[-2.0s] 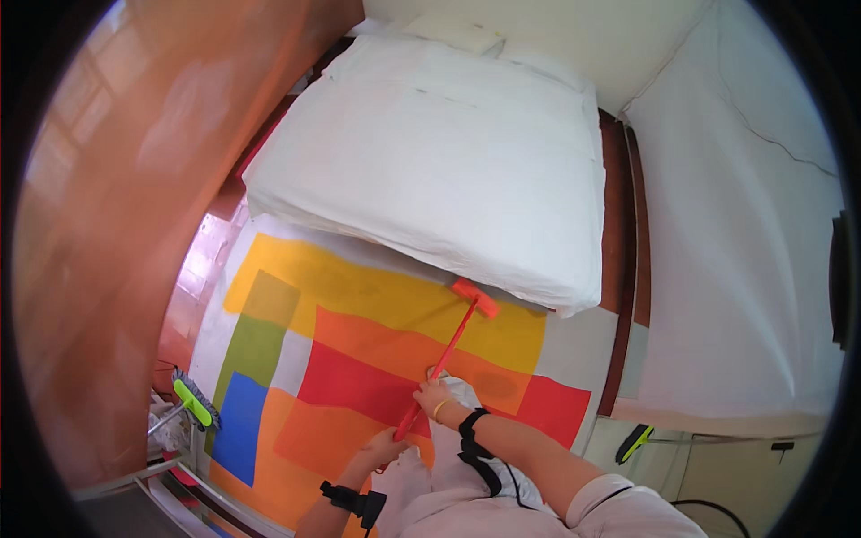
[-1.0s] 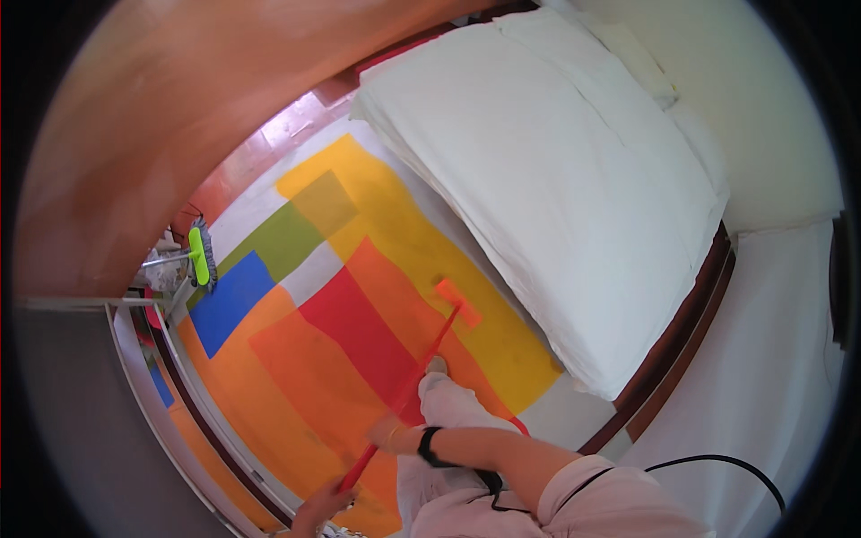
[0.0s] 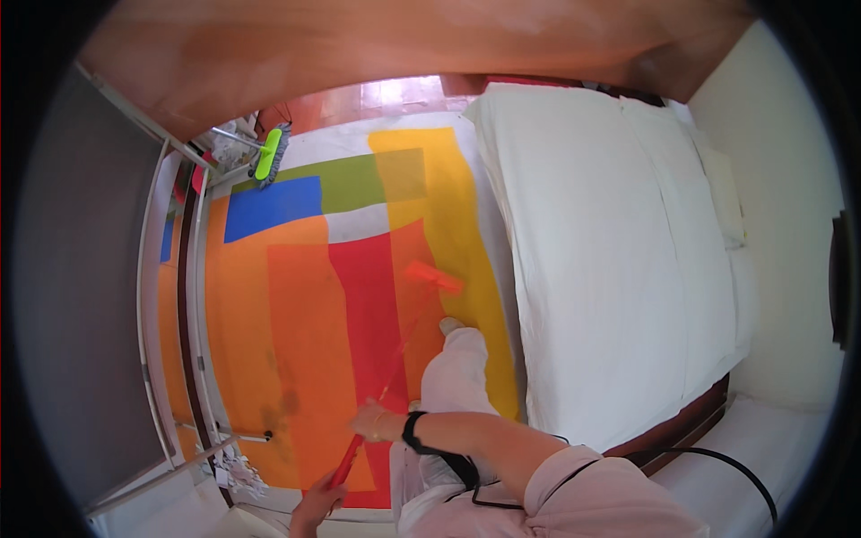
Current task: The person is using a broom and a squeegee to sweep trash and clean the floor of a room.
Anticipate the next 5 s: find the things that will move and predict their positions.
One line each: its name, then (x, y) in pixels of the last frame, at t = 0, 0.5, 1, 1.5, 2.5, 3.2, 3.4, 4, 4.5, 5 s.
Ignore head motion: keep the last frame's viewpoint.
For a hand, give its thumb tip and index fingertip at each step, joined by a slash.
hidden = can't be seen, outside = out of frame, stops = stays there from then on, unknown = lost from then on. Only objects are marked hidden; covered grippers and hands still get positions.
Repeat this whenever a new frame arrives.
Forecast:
red long-handled floor brush: (405, 339) (474, 275) (424, 305) (440, 337) (488, 204) (463, 187) (451, 212) (421, 191) (446, 144) (415, 163)
left hand: (346, 486)/(348, 475) (441, 376)/(432, 367) (459, 459)/(451, 454) (483, 468)/(471, 463) (495, 298)/(483, 300) (478, 272)/(468, 277) (469, 313)/(457, 316) (438, 296)/(426, 296) (465, 187)/(448, 189) (482, 210)/(460, 216)
right hand: (369, 432)/(366, 429) (456, 345)/(454, 343) (447, 408)/(444, 409) (461, 419)/(461, 419) (487, 276)/(486, 277) (472, 250)/(464, 254) (461, 286)/(458, 288) (431, 271)/(427, 276) (464, 203)/(462, 208) (459, 220)/(456, 224)

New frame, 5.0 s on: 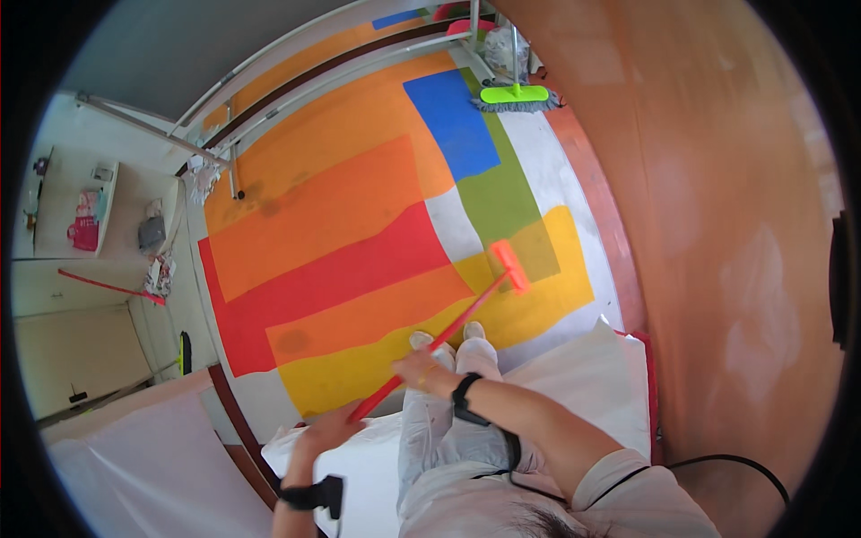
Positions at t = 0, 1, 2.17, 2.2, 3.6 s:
red long-handled floor brush: (463, 317) (551, 291) (566, 262) (567, 264) (363, 325)
left hand: (370, 424)/(368, 399) (465, 361)/(462, 347) (510, 354)/(501, 346) (513, 352)/(503, 346) (311, 443)/(305, 435)
right hand: (407, 376)/(406, 372) (497, 330)/(495, 332) (518, 324)/(516, 324) (525, 322)/(523, 322) (347, 397)/(348, 394)

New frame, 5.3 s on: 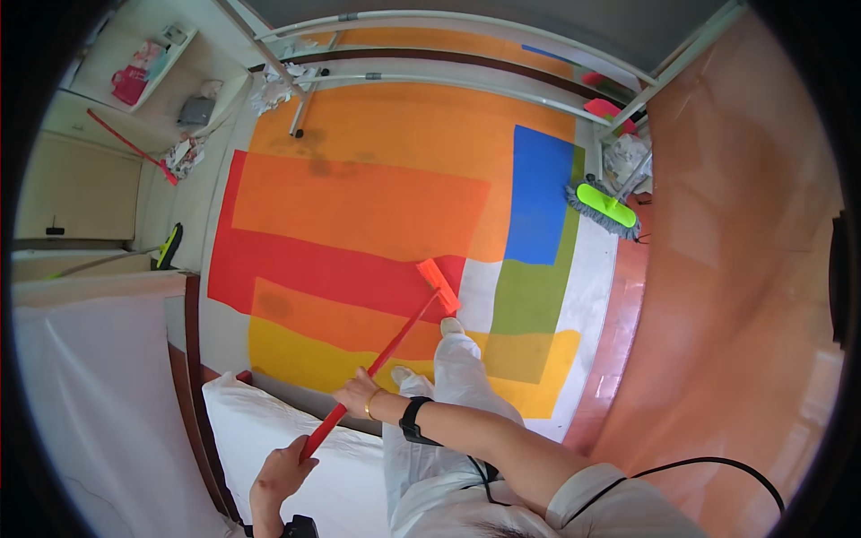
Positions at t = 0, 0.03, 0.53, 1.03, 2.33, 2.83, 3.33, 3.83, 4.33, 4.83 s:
red long-handled floor brush: (401, 334) (400, 333) (497, 291) (394, 314) (375, 353) (266, 337) (375, 309) (330, 267) (472, 226) (329, 200)
left hand: (319, 458)/(311, 441) (317, 461)/(309, 444) (415, 378)/(407, 364) (319, 454)/(309, 441) (282, 410)/(282, 397) (190, 425)/(188, 412) (283, 383)/(282, 372) (224, 380)/(224, 364) (376, 285)/(375, 273) (214, 298)/(217, 292)
right hand: (352, 403)/(352, 402) (348, 403)/(347, 402) (451, 339)/(445, 337) (349, 394)/(348, 395) (336, 379)/(336, 377) (232, 384)/(232, 383) (338, 348)/(336, 346) (276, 338)/(278, 339) (424, 264)/(428, 255) (269, 268)/(269, 268)

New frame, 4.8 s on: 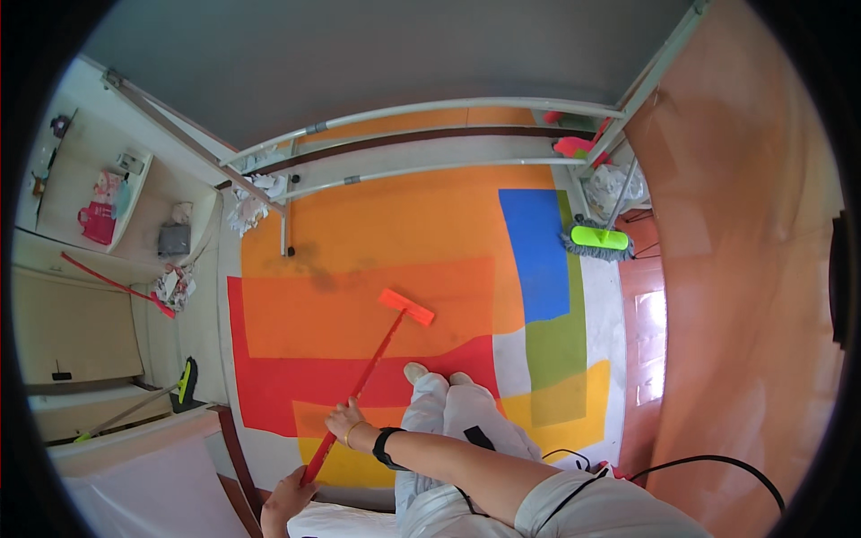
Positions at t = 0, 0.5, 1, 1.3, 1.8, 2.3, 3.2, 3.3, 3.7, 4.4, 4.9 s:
red long-handled floor brush: (379, 352) (491, 275) (483, 223) (529, 185) (454, 239) (524, 174) (489, 187) (485, 186) (403, 202) (386, 248) (386, 206)
left hand: (318, 483)/(312, 472) (403, 367)/(393, 360) (411, 338)/(401, 328) (479, 265)/(467, 260) (401, 388)/(389, 391) (480, 251)/(468, 249) (462, 293)/(451, 295) (461, 290)/(451, 293) (428, 337)/(422, 340) (411, 405)/(405, 405) (389, 327)/(382, 328)
right hand: (341, 427)/(339, 425) (435, 337)/(435, 333) (430, 305)/(430, 308) (492, 244)/(492, 247) (408, 345)/(410, 349) (493, 231)/(492, 234) (470, 260)/(471, 263) (470, 258)/(472, 262) (415, 296)/(418, 299) (403, 358)/(407, 357) (391, 284)/(395, 285)

